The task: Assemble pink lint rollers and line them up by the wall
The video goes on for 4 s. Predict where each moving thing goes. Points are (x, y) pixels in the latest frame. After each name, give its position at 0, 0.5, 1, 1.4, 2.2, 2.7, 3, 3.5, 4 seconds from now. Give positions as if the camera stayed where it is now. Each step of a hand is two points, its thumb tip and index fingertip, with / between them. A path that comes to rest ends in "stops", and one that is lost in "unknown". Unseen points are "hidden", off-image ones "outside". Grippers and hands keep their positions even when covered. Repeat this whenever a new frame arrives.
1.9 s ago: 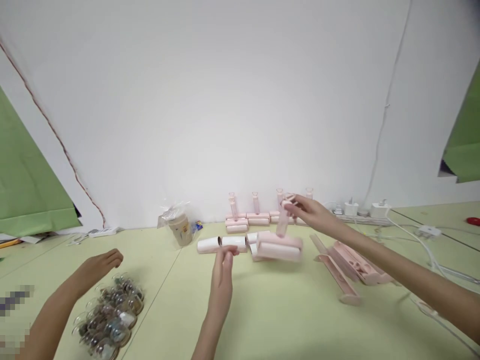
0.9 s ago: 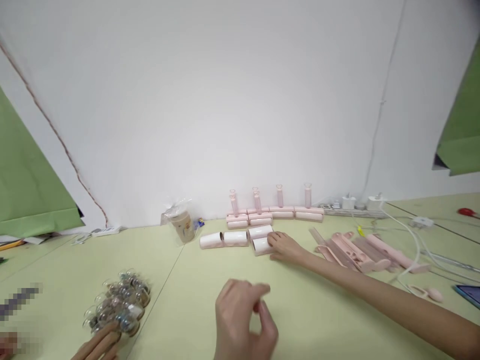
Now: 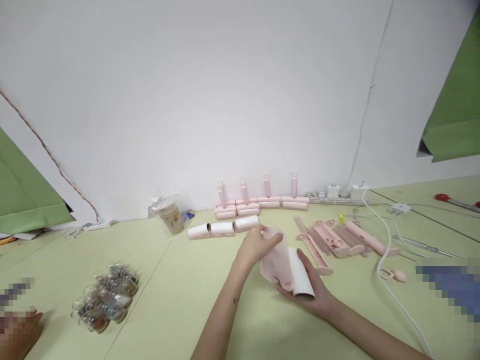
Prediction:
white adhesive roll: (300, 274) (299, 263) (287, 288) (285, 307) (250, 271) (251, 281) (261, 289) (235, 288) (236, 287)
clear pink roller cover: (275, 260) (251, 261) stops
pink roller frame: (315, 253) (315, 253) (315, 253) (315, 253) (315, 253) (315, 253) (315, 253) (312, 261) (273, 277)
round pink end cap: hidden (288, 264) (261, 268) (272, 284) hidden hidden hidden hidden hidden
round pink end cap: hidden hidden (277, 287) (275, 315) (284, 279) (283, 287) (283, 309) (267, 309) hidden
left hand: (279, 235)/(269, 232) (253, 271)/(240, 251) (257, 263)/(260, 262) (270, 274)/(283, 277) (243, 259)/(256, 256) (253, 266)/(262, 268) (260, 264)/(281, 272) (244, 257)/(253, 255) (243, 263)/(248, 257)
right hand: (290, 252)/(278, 261) (295, 248)/(285, 250) (277, 277)/(274, 279) (272, 309)/(271, 308) (283, 270)/(274, 263) (282, 281)/(273, 269) (282, 309)/(271, 287) (312, 258)/(321, 264) (280, 281)/(273, 268)

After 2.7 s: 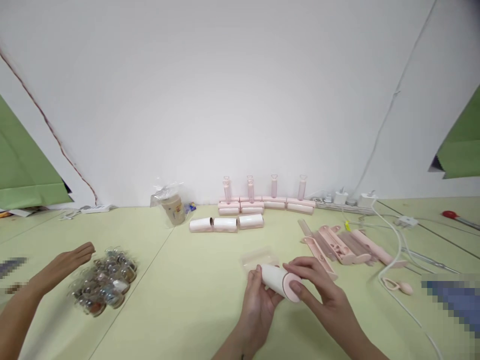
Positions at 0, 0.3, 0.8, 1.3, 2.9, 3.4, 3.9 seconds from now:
white adhesive roll: (279, 281) (284, 288) (264, 280) (267, 282) hidden (248, 270) (236, 275)
pink roller frame: (319, 256) (319, 256) (317, 265) (283, 277) hidden (258, 263) (246, 267)
round pink end cap: (293, 288) (291, 310) (273, 309) hidden hidden hidden hidden
left hand: (260, 264)/(269, 268) (267, 263)/(288, 273) (251, 255)/(259, 253) (250, 261)/(255, 255) unknown
right hand: (292, 282)/(283, 269) (291, 311)/(281, 287) (318, 262)/(326, 269) (290, 282)/(281, 268) (322, 295)/(315, 292) (286, 240)/(284, 243) (295, 224)/(295, 217)

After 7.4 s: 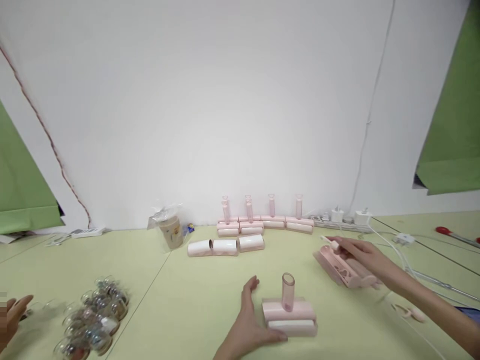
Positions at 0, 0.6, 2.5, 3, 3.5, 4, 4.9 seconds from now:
white adhesive roll: (291, 326) hidden hidden hidden hidden (281, 231) (278, 232)
clear pink roller cover: (291, 331) hidden hidden hidden hidden (280, 235) (278, 235)
pink roller frame: (289, 311) (297, 321) hidden hidden hidden (281, 225) (278, 226)
translucent pink handle tube: (288, 291) (291, 289) hidden hidden hidden (280, 215) (277, 213)
pink hanging loop cap: (330, 243) (291, 273) hidden hidden (288, 267) (279, 205) (277, 203)
white adhesive roll: (251, 241) (251, 241) (251, 241) (251, 241) (251, 241) (251, 241) (271, 254)
clear pink roller cover: (252, 247) (252, 247) (252, 247) (252, 247) (252, 247) (252, 247) (269, 258)
left hand: (283, 339)/(255, 279) (301, 295)/(296, 279) unknown
right hand: (336, 238)/(328, 247) (290, 277)/(287, 276) (275, 287)/(264, 298) unknown

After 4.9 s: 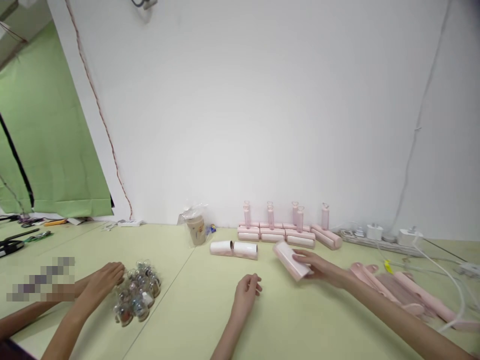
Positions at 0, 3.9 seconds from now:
clear pink roller cover: (289, 264) (298, 288)
left hand: (258, 270)/(262, 281) (273, 256)/(269, 251)
right hand: (293, 253)/(289, 255) (312, 269)/(300, 268)

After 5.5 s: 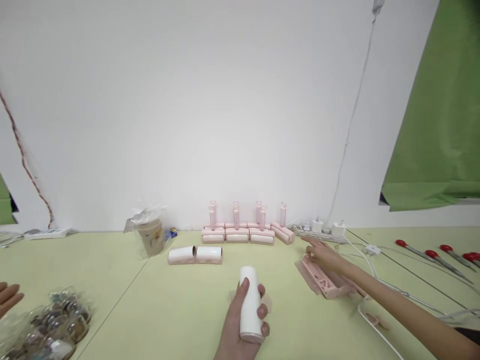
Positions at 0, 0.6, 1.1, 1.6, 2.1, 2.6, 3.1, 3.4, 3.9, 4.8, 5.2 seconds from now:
white adhesive roll: (251, 303) (250, 301) (248, 301) (267, 315) (272, 323) outside outside (261, 353) (251, 292) (260, 318) (261, 320)
clear pink roller cover: (267, 303) (267, 303) (267, 303) (267, 303) (267, 303) (267, 303) (267, 303) (267, 303) (255, 310) (260, 324) (261, 326)
pink roller frame: (321, 277) (325, 273) (322, 274) (286, 327) (290, 332) outside outside (277, 337) (251, 280) (258, 304) (259, 305)
translucent pink handle tube: (307, 277) (307, 277) (307, 277) (307, 277) (307, 277) (307, 277) (307, 277) (307, 277) (307, 277) (300, 278) (266, 272)
left hand: (249, 280)/(254, 284) (251, 280)/(249, 279) (246, 278)/(245, 276) (256, 284)/(259, 279) (297, 332)/(265, 286) unknown
right hand: (304, 252)/(305, 250) (311, 263)/(314, 264) (311, 259)/(310, 256) (267, 265)/(275, 276) (269, 273)/(276, 285) unknown

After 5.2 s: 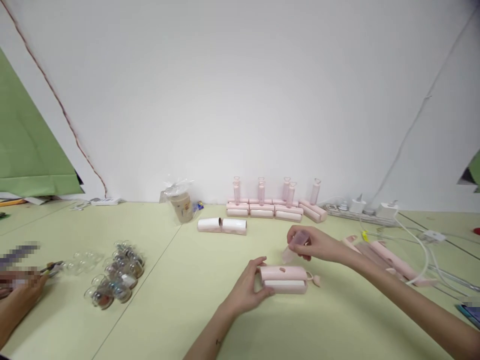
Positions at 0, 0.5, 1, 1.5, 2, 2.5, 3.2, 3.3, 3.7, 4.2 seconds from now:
pink roller frame: (283, 273) (286, 274) (283, 273) (291, 277) (290, 276) (290, 276) (291, 278) (291, 276) (292, 278) (298, 289)
translucent pink handle tube: (295, 246) (285, 255) (282, 254) (283, 254) (282, 257) (283, 255) (284, 259) (283, 257) (282, 258) (288, 264)
pink hanging loop cap: (314, 279) (314, 279) (314, 279) (314, 232) (287, 238) (289, 238) (287, 238) (286, 236) (287, 236) (292, 244)
left hand: (272, 292)/(266, 260) (274, 294)/(265, 258) (276, 294)/(252, 248) (299, 247)/(299, 249) (295, 259)/(290, 260) (290, 259)/(288, 264) (290, 261)/(289, 261) (290, 260)/(288, 262) (294, 257)/(290, 261) (275, 243)/(287, 268)
right hand: (290, 245)/(293, 246) (284, 263)/(288, 264) (314, 269)/(299, 251) (307, 237)/(305, 231) (279, 246)/(289, 242) (282, 241)/(282, 245) (282, 240)/(282, 253) (282, 240)/(282, 255) (281, 238)/(280, 252) (281, 242)/(261, 239)

